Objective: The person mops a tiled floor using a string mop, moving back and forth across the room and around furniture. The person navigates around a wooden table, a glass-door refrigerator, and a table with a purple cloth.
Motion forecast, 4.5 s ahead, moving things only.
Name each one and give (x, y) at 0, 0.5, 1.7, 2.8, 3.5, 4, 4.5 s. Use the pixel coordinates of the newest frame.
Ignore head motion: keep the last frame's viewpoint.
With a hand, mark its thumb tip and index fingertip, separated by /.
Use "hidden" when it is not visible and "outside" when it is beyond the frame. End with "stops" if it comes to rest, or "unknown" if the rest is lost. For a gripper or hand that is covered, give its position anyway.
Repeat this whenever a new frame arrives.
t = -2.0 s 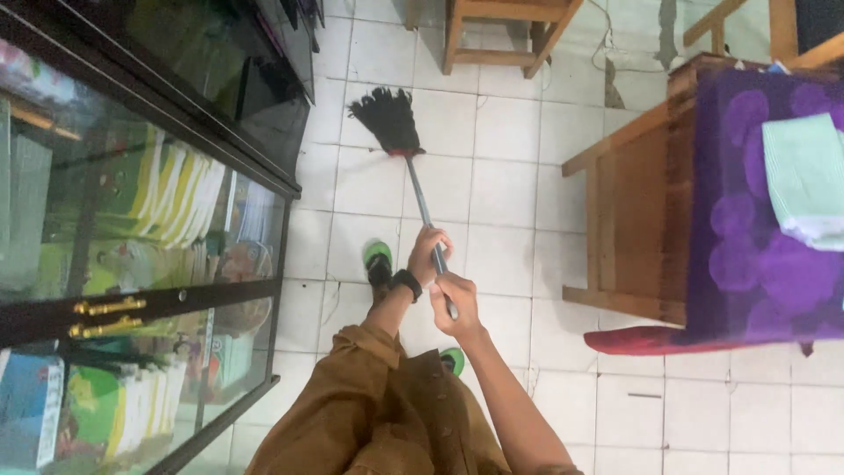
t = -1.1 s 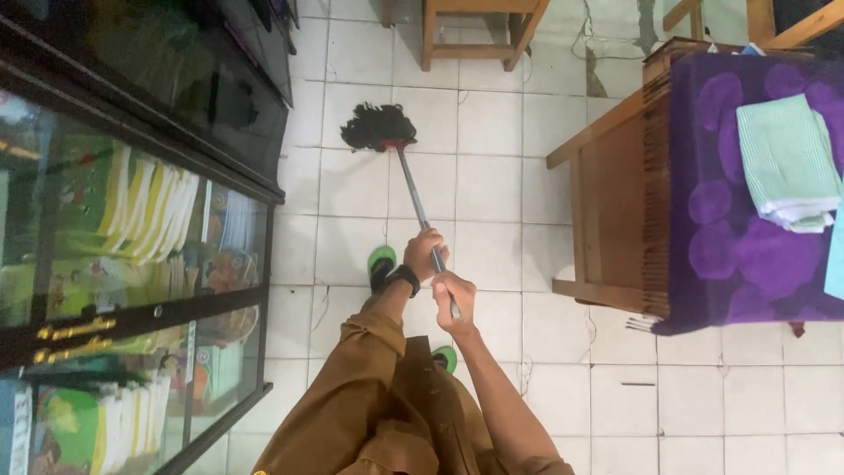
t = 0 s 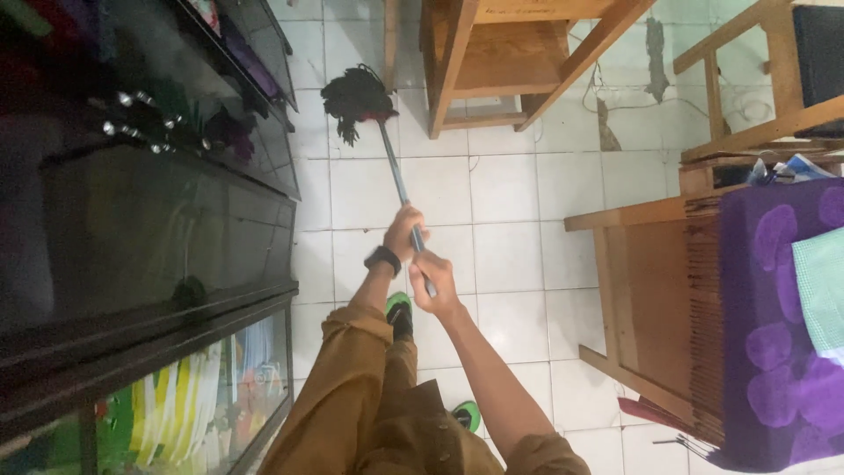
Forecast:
black string mop with gray handle: (396, 170) (469, 346) (482, 314) outside (494, 379) (487, 336) outside
left hand: (430, 233)/(422, 230) (502, 368)/(487, 364) (492, 347)/(478, 340) outside (503, 409)/(496, 404) (501, 381)/(484, 381) outside
right hand: (412, 261)/(417, 283) (506, 448)/(514, 472) (471, 423)/(484, 444) outside outside (481, 473)/outside outside

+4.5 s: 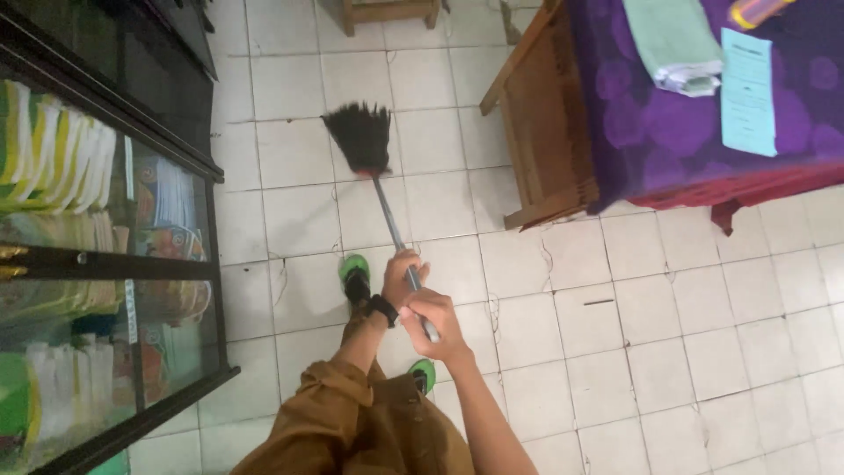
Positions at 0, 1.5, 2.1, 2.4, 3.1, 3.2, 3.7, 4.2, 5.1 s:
black string mop with gray handle: (386, 212) (490, 263) (499, 312) (511, 319) (477, 177) (477, 178) (508, 272) (528, 348) (481, 218)
left hand: (430, 264)/(413, 278) (517, 304)/(506, 308) (526, 346)/(512, 351) (536, 355)/(517, 361) (487, 244)/(478, 241) (488, 242)/(480, 239) (531, 315)/(513, 321) (544, 376)/(528, 385) (496, 271)/(483, 277)
right hand: (402, 303)/(413, 331) (525, 411)/(518, 412) (539, 420)/(544, 441) (572, 454)/(566, 470) (494, 269)/(493, 289) (497, 262)/(496, 284) (543, 378)/(547, 397) outside (505, 319)/(518, 337)

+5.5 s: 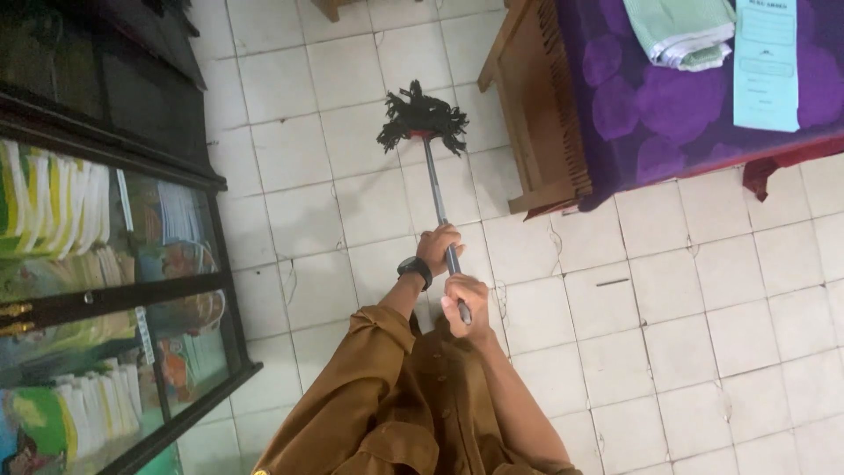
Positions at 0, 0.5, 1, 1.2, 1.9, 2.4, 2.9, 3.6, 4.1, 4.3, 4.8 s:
black string mop with gray handle: (435, 187) (442, 88) (439, 8) outside outside (525, 98) (525, 116) outside outside (483, 9) (528, 144)
left hand: (464, 247)/(452, 251) (470, 157)/(459, 162) (462, 86)/(450, 93) (456, 68)/(444, 72) (484, 87)/(473, 89) (553, 160)/(540, 163) (555, 176)/(539, 184) (492, 65)/(483, 63) (497, 64)/(483, 64) (511, 93)/(495, 92) (561, 205)/(549, 201)
right hand: (443, 294)/(455, 311) (457, 158)/(470, 180) (445, 60)/(461, 82) (436, 29)/(454, 54) (483, 52)/(495, 77) (563, 178)/(572, 199) (574, 202)/(574, 222) (490, 33)/(499, 54) (485, 17)/(494, 46) (501, 69)/(514, 92) (572, 224)/(584, 239)

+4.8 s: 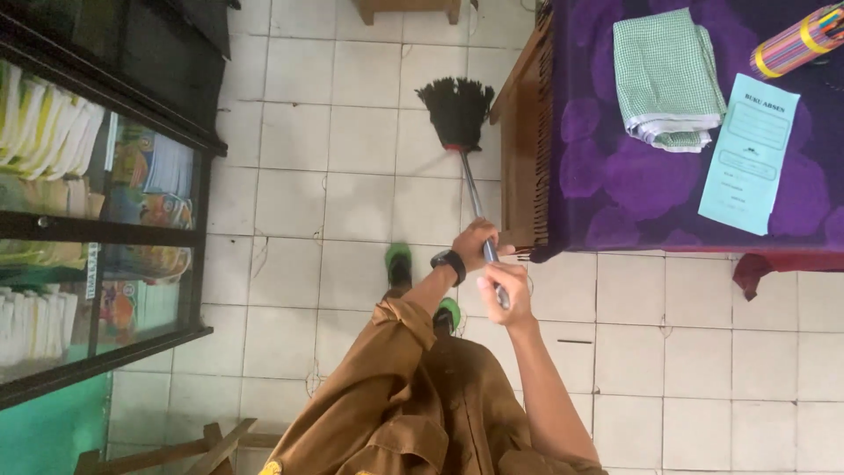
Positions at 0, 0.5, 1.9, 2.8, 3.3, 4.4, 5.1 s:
black string mop with gray handle: (472, 189) (454, 268) (513, 448) (565, 388) (557, 424) (431, 321) (625, 337)
left hand: (502, 255)/(492, 248) (493, 328)/(471, 322) (532, 449)/(518, 443) (565, 367)/(557, 371) (562, 386)/(559, 397) (481, 318)/(471, 311) (638, 291)/(646, 299)
right hand: (478, 277)/(490, 295) (450, 376)/(462, 395) outside outside outside (536, 367)/(556, 369) (833, 368)/(840, 356)

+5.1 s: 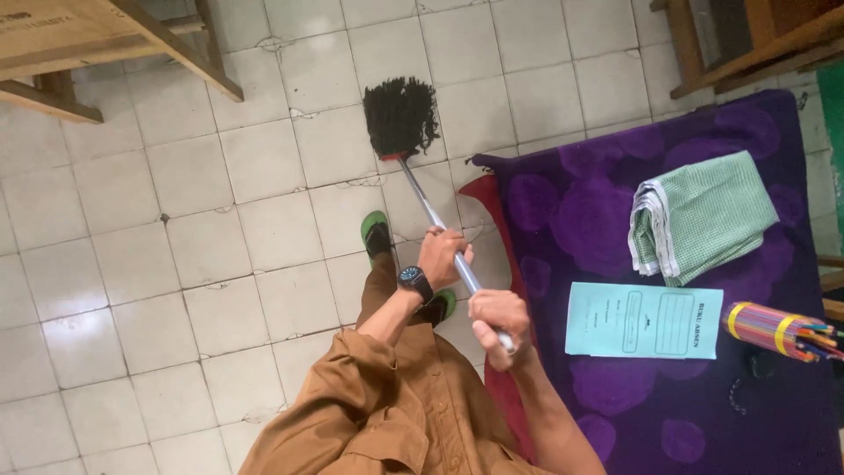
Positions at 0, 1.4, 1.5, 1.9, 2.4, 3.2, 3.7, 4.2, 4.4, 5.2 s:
black string mop with gray handle: (426, 205) (300, 20) (302, 51) (306, 225) (284, 389) outside outside outside outside outside
left hand: (468, 248)/(462, 261) (352, 98)/(344, 97) (356, 121)/(347, 122) (365, 254)/(354, 257) (344, 391)/(331, 388) outside outside outside outside outside
right hand: (474, 322)/(484, 342) (283, 108)/(304, 127) (287, 143)/(309, 160) (305, 336)/(326, 346) outside outside outside outside outside outside

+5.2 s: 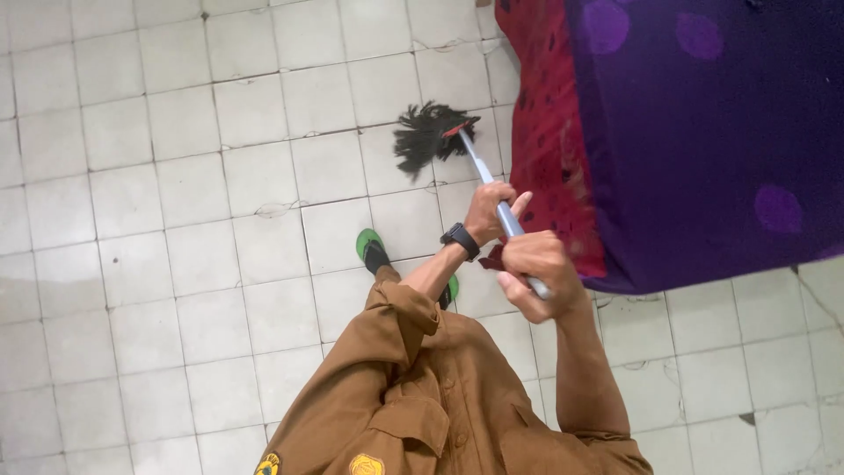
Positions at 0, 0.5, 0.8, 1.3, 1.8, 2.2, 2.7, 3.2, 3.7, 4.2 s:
black string mop with gray handle: (484, 173) (500, 162) (457, 159) (501, 184) (575, 222) (508, 205) (382, 129) (360, 160) (331, 134) (309, 138)
left hand: (530, 197)/(508, 213) (567, 186)/(532, 215) (529, 178)/(506, 207) (554, 211)/(531, 234) (628, 260)/(583, 273) (579, 237)/(540, 253) (454, 154)/(435, 180) (410, 205)/(397, 200) (383, 175)/(371, 187) (367, 172)/(359, 177)
right hand: (497, 272)/(528, 290) (589, 381)/(617, 376) (557, 325)/(571, 337) (527, 294)/(553, 316) (581, 368)/(614, 382) (567, 347)/(598, 358) (421, 281)/(455, 293) (358, 229)/(383, 244) (304, 215)/(329, 231) (286, 217)/(312, 226)

